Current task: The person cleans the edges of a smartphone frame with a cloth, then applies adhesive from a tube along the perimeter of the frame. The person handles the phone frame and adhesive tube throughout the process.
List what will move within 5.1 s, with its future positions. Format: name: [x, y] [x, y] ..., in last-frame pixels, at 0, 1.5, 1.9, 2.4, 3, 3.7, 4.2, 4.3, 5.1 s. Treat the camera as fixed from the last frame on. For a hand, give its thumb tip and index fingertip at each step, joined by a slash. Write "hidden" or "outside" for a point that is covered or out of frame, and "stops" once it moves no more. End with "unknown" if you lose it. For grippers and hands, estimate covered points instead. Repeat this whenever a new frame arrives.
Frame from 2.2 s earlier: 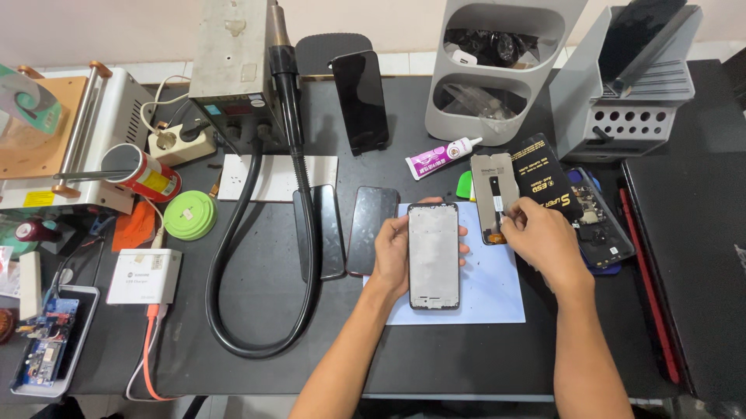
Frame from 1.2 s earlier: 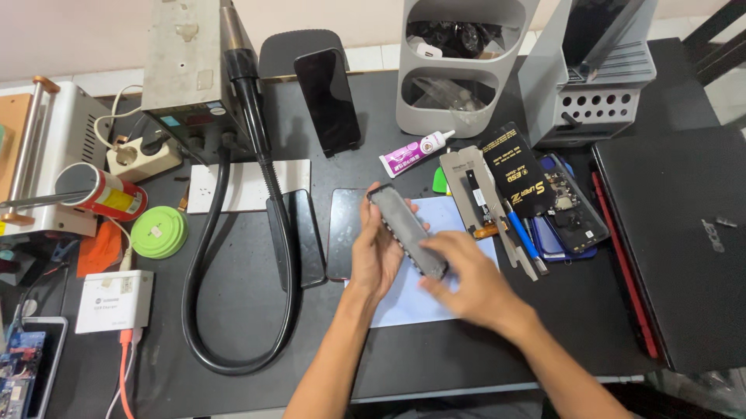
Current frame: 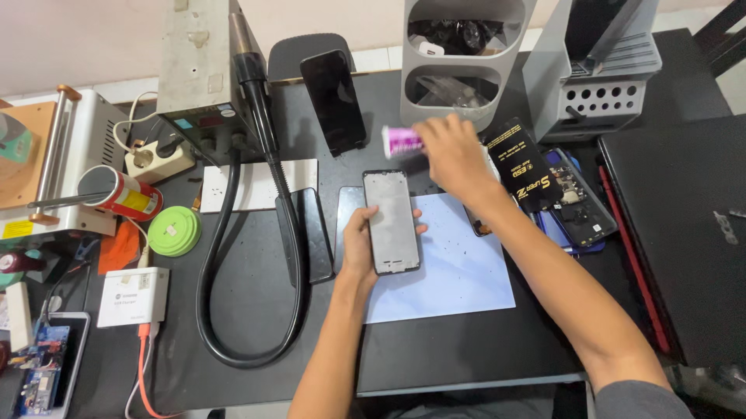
smartphone frame with gray backing: [392, 222] [427, 242] [433, 245] [414, 224] [460, 185] [425, 238] stops
white and purple adhesive tube: [417, 140] [463, 184] [496, 170] [459, 206] [510, 176] [511, 174] [450, 196] [449, 199] [448, 204]
left hand: [374, 207]/[406, 195] [423, 222]/[417, 223] [404, 215]/[426, 227] [387, 205]/[405, 223] [411, 223]/[404, 202] [381, 202]/[404, 179] [390, 200]/[436, 198] [390, 205]/[432, 205] [393, 205]/[417, 186]
right hand: [431, 155]/[415, 127] [457, 194]/[446, 179] [487, 186]/[477, 169] [433, 217]/[439, 214] [483, 180]/[491, 177] [507, 164]/[489, 173] [451, 199]/[449, 184] [449, 204]/[445, 188] [456, 201]/[447, 194]

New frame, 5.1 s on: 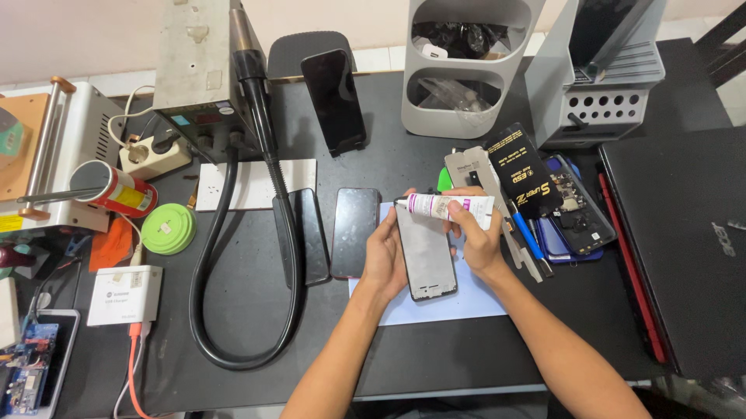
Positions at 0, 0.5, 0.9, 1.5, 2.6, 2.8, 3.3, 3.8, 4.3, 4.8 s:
white and purple adhesive tube: [448, 208] [447, 208] [449, 208] [449, 208] [453, 206] [453, 206] [455, 207] [454, 207] [460, 206] [464, 205]
right hand: [455, 206]/[447, 198] [456, 206]/[447, 196] [456, 204]/[448, 196] [456, 205]/[448, 197] [459, 204]/[452, 196] [459, 205]/[452, 198] [462, 205]/[453, 198] [460, 206]/[452, 198] [466, 203]/[458, 195] [471, 202]/[464, 194]

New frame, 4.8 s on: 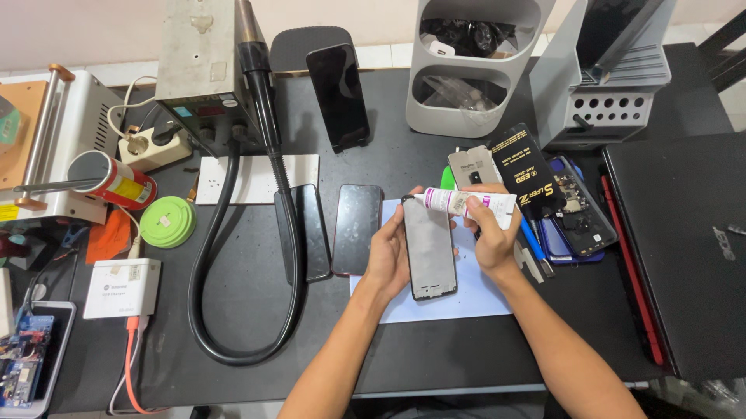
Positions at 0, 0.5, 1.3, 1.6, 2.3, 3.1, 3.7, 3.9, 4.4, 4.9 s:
white and purple adhesive tube: [467, 204] [474, 202] [469, 204] [470, 204] [467, 206] [459, 211] stops
right hand: [474, 202]/[467, 193] [482, 198]/[474, 192] [478, 200]/[470, 193] [479, 200]/[471, 193] [476, 204]/[467, 196] [467, 206]/[457, 198] stops

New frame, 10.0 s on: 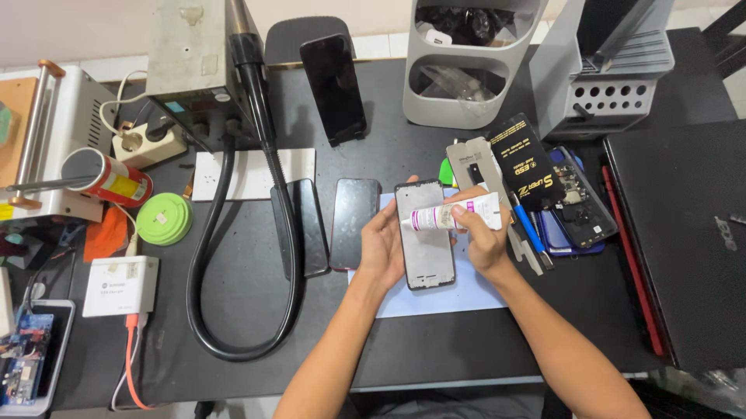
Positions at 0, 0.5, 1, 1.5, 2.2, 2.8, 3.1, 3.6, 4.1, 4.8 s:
right hand: [460, 209]/[450, 205] [464, 196]/[454, 197] [458, 201]/[447, 201] [457, 202]/[448, 202] [457, 205]/[447, 204] [457, 208]/[447, 207] [459, 206]/[448, 205] [467, 221]/[453, 213] stops

